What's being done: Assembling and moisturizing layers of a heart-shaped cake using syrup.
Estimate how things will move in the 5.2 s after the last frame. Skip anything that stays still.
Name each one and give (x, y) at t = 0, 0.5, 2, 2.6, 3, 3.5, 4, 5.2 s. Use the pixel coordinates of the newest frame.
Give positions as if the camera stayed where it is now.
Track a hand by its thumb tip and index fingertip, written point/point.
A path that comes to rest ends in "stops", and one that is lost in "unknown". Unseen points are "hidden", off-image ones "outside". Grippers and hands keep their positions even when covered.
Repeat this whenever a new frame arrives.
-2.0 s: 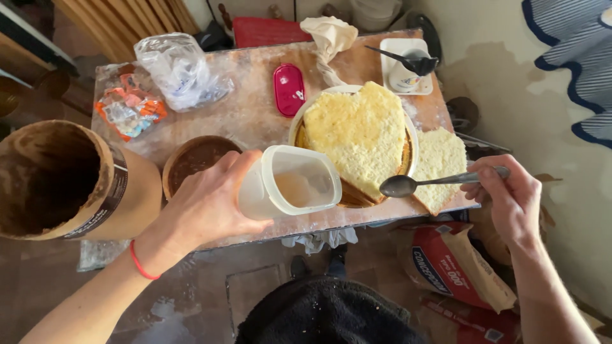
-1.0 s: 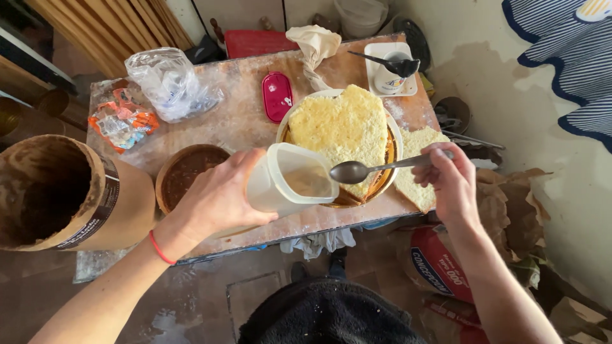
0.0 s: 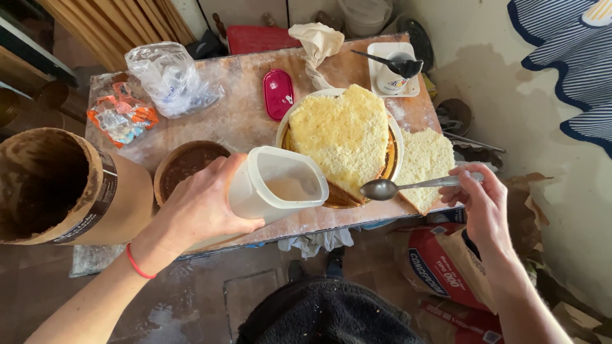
translucent plastic syrup container: (275, 184) (277, 182) (293, 176) (279, 175) (294, 177) (291, 175) (273, 174) (289, 174)
long metal spoon: (421, 184) (438, 151) (395, 162) (416, 149) (351, 171) (365, 168) (393, 151) (374, 162)
left hand: (260, 223)/(246, 157) (262, 222)/(250, 155) (275, 214)/(266, 150) (263, 213)/(254, 151) (273, 219)/(269, 150) (272, 215)/(266, 148) (259, 211)/(249, 150) (271, 213)/(264, 147)
right hand: (466, 173)/(454, 172) (476, 150)/(467, 147) (443, 149)/(432, 148) (454, 162)/(447, 154) (392, 178)/(382, 170) (412, 154)/(402, 154) (434, 144)/(425, 142) (423, 149)/(412, 149)

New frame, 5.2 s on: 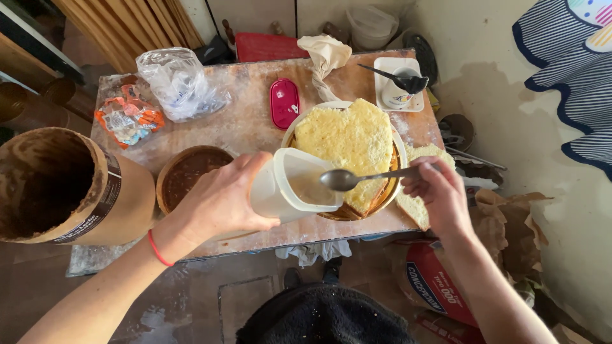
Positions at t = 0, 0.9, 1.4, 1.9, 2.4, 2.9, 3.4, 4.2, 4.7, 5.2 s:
translucent plastic syrup container: (294, 185) (279, 185) (298, 184) (305, 184) (294, 180) (287, 178) (285, 178) (290, 177) (303, 179) (291, 176)
long metal spoon: (378, 176) (427, 169) (400, 182) (364, 188) (419, 175) (441, 144) (441, 152) (418, 148) (351, 184) (413, 152)
left hand: (274, 223)/(271, 157) (263, 222)/(255, 160) (277, 224)/(274, 158) (283, 223)/(284, 154) (274, 217)/(269, 156) (269, 216)/(265, 150) (267, 216)/(263, 150) (271, 217)/(267, 150) (282, 216)/(281, 148) (273, 214)/(267, 153)
right hand: (427, 166)/(416, 165) (469, 168)/(458, 165) (449, 189)/(443, 181) (405, 174)/(394, 173) (465, 168)/(454, 167) (482, 139)/(474, 138) (481, 146)/(472, 143) (466, 146)/(454, 142) (382, 168)/(372, 170) (456, 144)/(446, 143)

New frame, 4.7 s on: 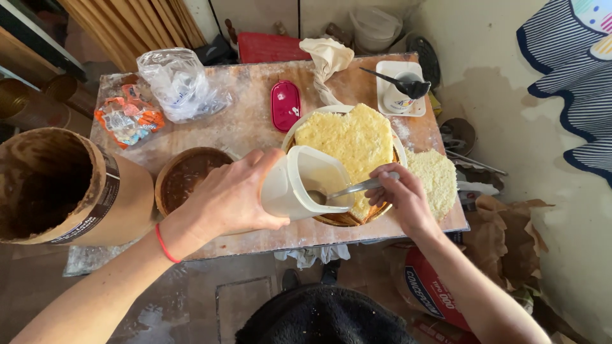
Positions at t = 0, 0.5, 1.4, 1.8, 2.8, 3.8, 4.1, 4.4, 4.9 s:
translucent plastic syrup container: (304, 184) (292, 182) (273, 180) (273, 182) (298, 192) (285, 186) (282, 186) stops
long metal spoon: (352, 189) (416, 158) (403, 116) (414, 160) (370, 180) (422, 187) (442, 167) (441, 133) (431, 134)
left hand: (282, 222)/(282, 153) (273, 220)/(268, 158) (256, 218)/(247, 155) (257, 220)/(249, 155) (276, 234)/(277, 160) (267, 224)/(262, 159) (265, 224)/(257, 160) (264, 223)/(257, 158) (261, 225)/(251, 162)
right hand: (384, 174)/(374, 176) (459, 152)/(449, 150) (441, 104)/(432, 105) (455, 143)/(445, 142) (412, 177)/(403, 172) (466, 178)/(455, 177) (485, 161)/(475, 159) (482, 126)/(473, 127) (469, 119)/(459, 120)

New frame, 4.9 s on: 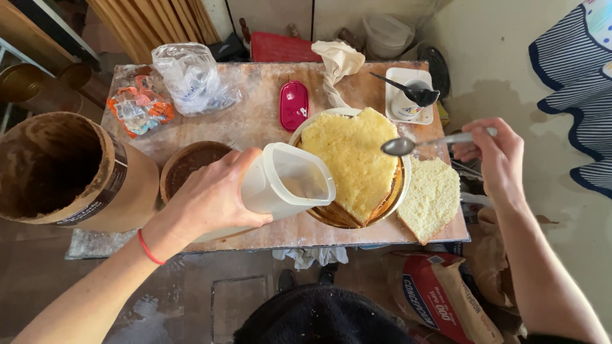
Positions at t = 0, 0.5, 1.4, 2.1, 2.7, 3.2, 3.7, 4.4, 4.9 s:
translucent plastic syrup container: (284, 182) (285, 185) (297, 188) (278, 179) (277, 181) (273, 184) (274, 186) (280, 187) (303, 190)
long metal spoon: (438, 141) (427, 152) (355, 186) (422, 138) (417, 174) (412, 202) (414, 210) (414, 202) (350, 188)
left hand: (266, 219)/(259, 157) (267, 223)/(263, 158) (278, 224)/(274, 162) (260, 216)/(253, 154) (259, 219)/(253, 157) (255, 223)/(250, 158) (257, 223)/(249, 162) (262, 226)/(258, 161) (280, 229)/(282, 162)
right hand: (478, 129)/(468, 128) (464, 144)/(454, 143) (391, 169)/(381, 171) (462, 133)/(453, 132) (460, 159)/(450, 158) (448, 190)/(437, 190) (450, 205)/(440, 200) (447, 199)/(439, 194) (380, 177)/(370, 176)

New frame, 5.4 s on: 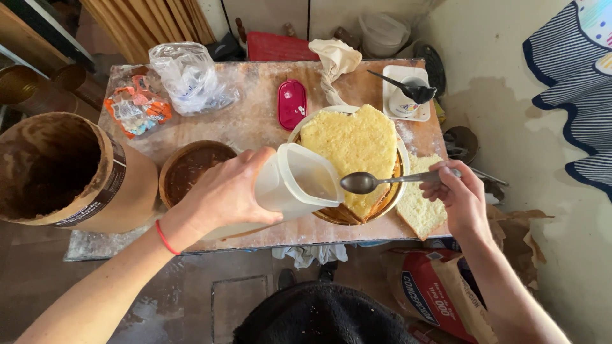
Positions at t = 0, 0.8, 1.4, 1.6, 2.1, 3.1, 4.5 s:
translucent plastic syrup container: (295, 182) (285, 186) (285, 186) (284, 185) (282, 183) (295, 181) (273, 179)
long metal spoon: (400, 179) (416, 209) (445, 199) (432, 207) (425, 132) (352, 171) (382, 105)
left hand: (277, 218)/(272, 157) (268, 222)/(262, 160) (268, 222)/(262, 159) (266, 222)/(260, 159) (265, 219)/(258, 158) (274, 220)/(270, 152) (258, 216)/(247, 158)
right hand: (445, 170)/(434, 169) (458, 203)/(446, 201) (488, 198)/(477, 195) (476, 202)/(464, 198) (465, 126)/(456, 125) (390, 167)/(381, 163) (417, 88)/(408, 92)

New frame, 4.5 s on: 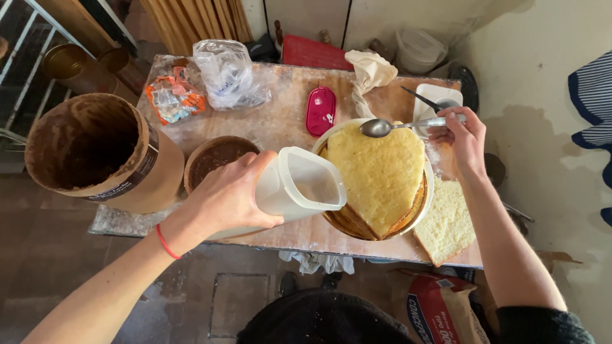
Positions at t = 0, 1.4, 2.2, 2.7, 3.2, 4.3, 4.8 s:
translucent plastic syrup container: (297, 184) (290, 188) (306, 185) (306, 185) (308, 188) (312, 203) (303, 190)
long metal spoon: (413, 124) (427, 200) (476, 152) (467, 141) (462, 159) (388, 200) (439, 186)
left hand: (278, 219)/(275, 161) (271, 224)/(268, 163) (284, 221)/(285, 159) (284, 220)/(284, 158) (285, 223)/(286, 161) (284, 239)/(292, 174) (279, 227)/(279, 163)
right hand: (451, 112)/(441, 115) (466, 182)/(455, 185) (515, 150)/(505, 149) (500, 146)/(493, 142) (508, 166)/(497, 160) (437, 196)/(425, 193) (485, 191)/(473, 186)

